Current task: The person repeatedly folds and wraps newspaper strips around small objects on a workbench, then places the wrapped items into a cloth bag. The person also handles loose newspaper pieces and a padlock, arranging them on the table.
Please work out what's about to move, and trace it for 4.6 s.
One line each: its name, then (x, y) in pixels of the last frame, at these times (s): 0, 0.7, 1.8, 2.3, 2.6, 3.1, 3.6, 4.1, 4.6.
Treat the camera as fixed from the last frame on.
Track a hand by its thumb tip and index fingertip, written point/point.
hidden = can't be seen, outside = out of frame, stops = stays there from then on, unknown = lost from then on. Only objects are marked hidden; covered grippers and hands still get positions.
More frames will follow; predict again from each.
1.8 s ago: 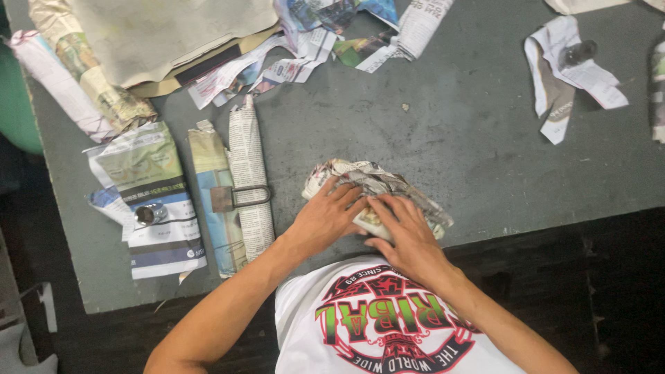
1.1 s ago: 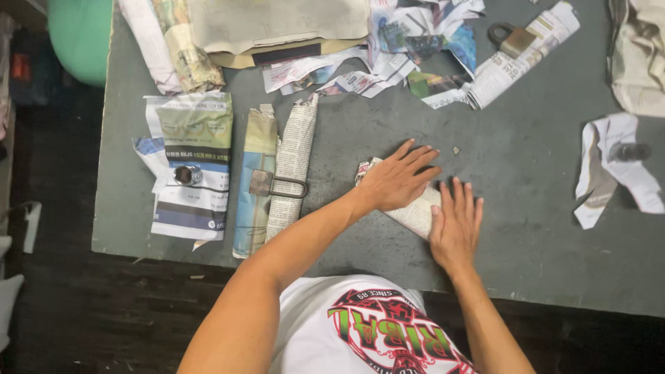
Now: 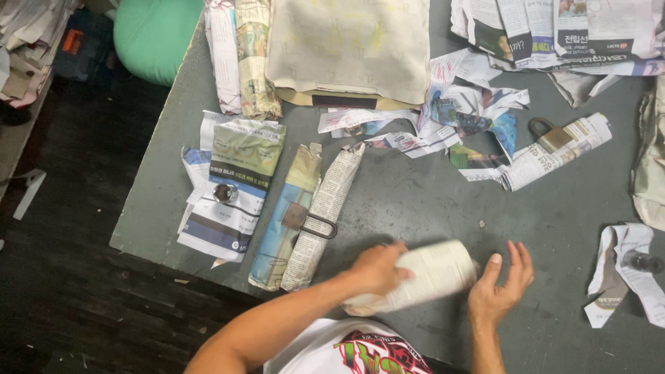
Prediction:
rolled beige newspaper bundle: (416, 277) (199, 60) (228, 41) stops
cream cloth bag: (348, 44) (348, 44) (348, 44) (348, 44) (348, 44) (348, 44) (341, 17) (353, 14) (366, 36)
bunch of torn newspaper scraps: (426, 125) (426, 125) (449, 119) (426, 166) (424, 168) (427, 173) (427, 173) (427, 173) (447, 138)
small green paper scrap: hidden hidden (456, 32) (456, 32) (457, 45) (481, 193) (465, 233) (479, 225) (478, 224)
left hand: (412, 276)/(404, 253) (197, 54)/(181, 50) (455, 148)/(461, 141) (442, 204)/(447, 196) (421, 198)/(436, 186) (419, 129)/(427, 111) (405, 73)/(408, 40) (396, 71)/(425, 42) (448, 130)/(446, 100)
right hand: (496, 258)/(510, 244) (466, 234)/(470, 221) (492, 234)/(495, 222) (486, 117)/(486, 104) (443, 56)/(454, 40) (473, 198)/(483, 177) (467, 231)/(469, 224) (476, 227)/(476, 220) (476, 228)/(475, 220)

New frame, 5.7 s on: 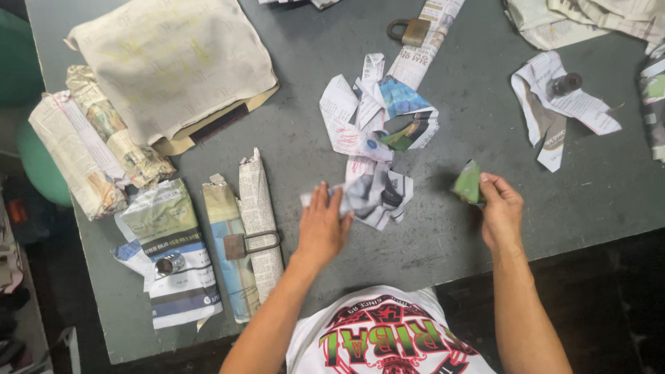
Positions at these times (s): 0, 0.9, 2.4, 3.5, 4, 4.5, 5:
bunch of torn newspaper scraps: (369, 192) (372, 217) (419, 202) (299, 216) (255, 230) (315, 235) (311, 254)
small green paper scrap: (468, 183) (398, 203) (436, 230) (292, 217) (244, 232) hidden hidden
left hand: (351, 213)/(338, 188) (363, 215)/(357, 219) (271, 202)/(261, 193) (289, 212)/(263, 187) (239, 226)/(221, 209) (311, 262)/(318, 248) (311, 271)/(314, 259)
right hand: (484, 177)/(477, 175) (406, 195)/(402, 193) (448, 200)/(448, 183) (442, 107)/(435, 108) (424, 101)/(425, 86) (337, 242)/(319, 230) (343, 170)/(344, 148)

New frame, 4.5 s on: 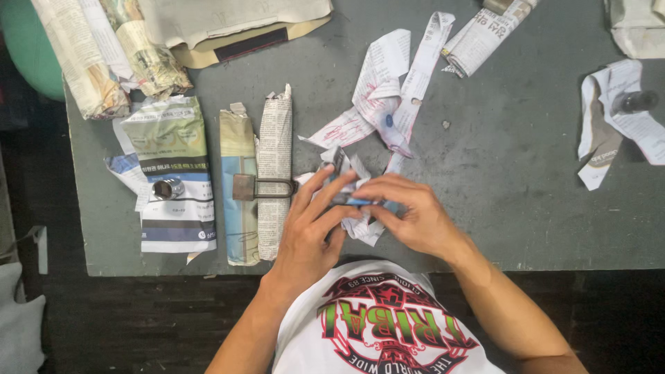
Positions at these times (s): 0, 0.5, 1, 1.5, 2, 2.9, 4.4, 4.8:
bunch of torn newspaper scraps: (348, 197) (335, 217) (318, 217) (350, 210) (297, 203) (299, 198) (465, 174) (495, 157)
left hand: (340, 224)/(355, 213) (335, 233)/(343, 222) (309, 217)/(301, 188) (335, 225)/(343, 213) (292, 209)/(290, 196) (303, 196)/(267, 161) (411, 144)/(393, 96) (430, 160)/(443, 125)
right hand: (370, 211)/(356, 193) (388, 134)/(396, 110) (439, 80)/(436, 68) (374, 187)/(360, 172) (414, 105)/(418, 91) (366, 103)/(355, 98) (439, 164)/(443, 116) (487, 149)/(493, 111)

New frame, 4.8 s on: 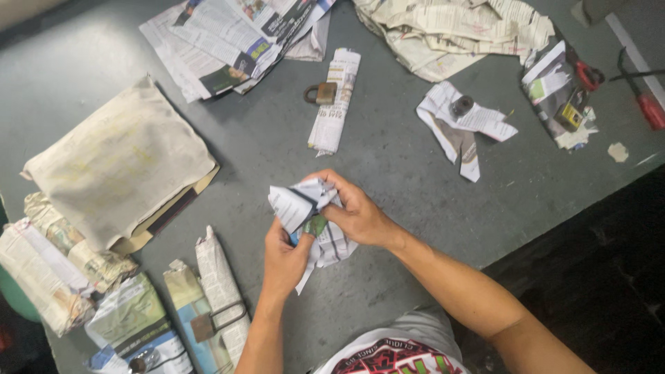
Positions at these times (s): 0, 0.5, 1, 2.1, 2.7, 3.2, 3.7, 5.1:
cream cloth bag: (120, 166) (120, 166) (120, 166) (120, 166) (115, 164) (145, 149) (172, 146) (229, 175)
bunch of torn newspaper scraps: (312, 218) (358, 171) (319, 149) (266, 91) (277, 86) stops
brass padlock: (323, 93) (323, 93) (323, 93) (302, 88) (315, 84) stops
left hand: (311, 230)/(304, 202) (321, 175)/(321, 142) (297, 153)/(277, 138) (280, 87)/(273, 65) (192, 141)/(157, 132) (191, 110)/(183, 107) (226, 173)/(212, 166) (255, 164)/(259, 168)
right hand: (322, 209)/(301, 187) (380, 161)/(352, 161) (337, 141)/(312, 130) (301, 100)/(300, 70) (347, 145)/(339, 125) (400, 186)/(392, 180) (407, 226)/(396, 220) (285, 170)/(288, 171)

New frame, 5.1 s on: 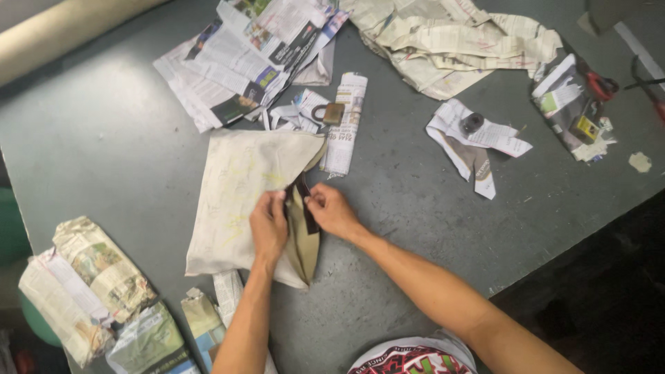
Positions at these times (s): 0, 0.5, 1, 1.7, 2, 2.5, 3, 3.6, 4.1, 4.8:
cream cloth bag: (255, 206) (238, 195) (258, 202) (275, 202) (280, 200) (278, 205) (278, 209) (279, 234) (255, 228) (247, 223)
folded newspaper bundle with dark print: hidden (229, 192) (258, 202) hidden hidden hidden hidden hidden (380, 230) (384, 235)
left hand: (279, 194)/(282, 199) (182, 167)/(192, 173) (227, 178)/(234, 183) (219, 192)/(203, 187) (228, 201)/(217, 207) (237, 203)/(226, 208) (238, 200)/(235, 211) (215, 240)/(233, 228) (204, 227)/(207, 226) (406, 276)/(369, 243)
right hand: (307, 199)/(310, 200) (309, 197)/(310, 193) (251, 201)/(258, 199) (270, 207)/(269, 201) (267, 206)/(262, 202) (277, 204)/(269, 202) (296, 196)/(282, 196) (277, 215)/(265, 210) (382, 212)/(376, 211) (391, 244)/(388, 219)

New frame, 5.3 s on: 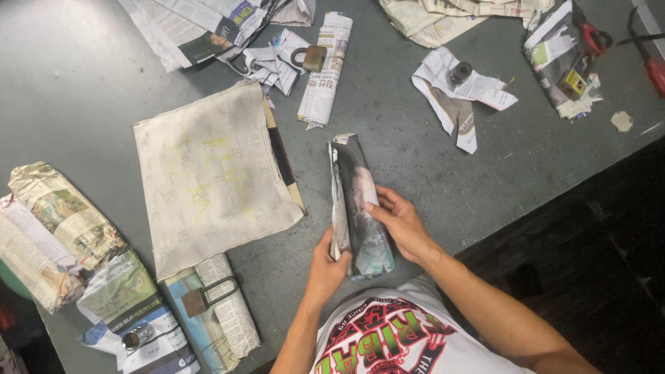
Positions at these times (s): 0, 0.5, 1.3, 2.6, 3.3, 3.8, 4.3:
cream cloth bag: (216, 179) (216, 179) (216, 179) (216, 179) (195, 171) (167, 141) (167, 141)
folded newspaper bundle with dark print: (359, 206) (343, 212) (333, 201) (335, 196) (341, 201) (330, 202) (328, 206)
left hand: (352, 250)/(347, 223) (346, 237)/(341, 222) (302, 235)/(302, 220) (287, 244)/(281, 236) (219, 215)/(227, 219) (240, 205)/(214, 206) (317, 247)/(308, 238)
right hand: (369, 209)/(365, 191) (362, 214)/(358, 195) (389, 216)/(383, 183) (404, 210)/(405, 193) (403, 210)/(408, 194) (392, 212)/(400, 185) (365, 217)/(363, 200)

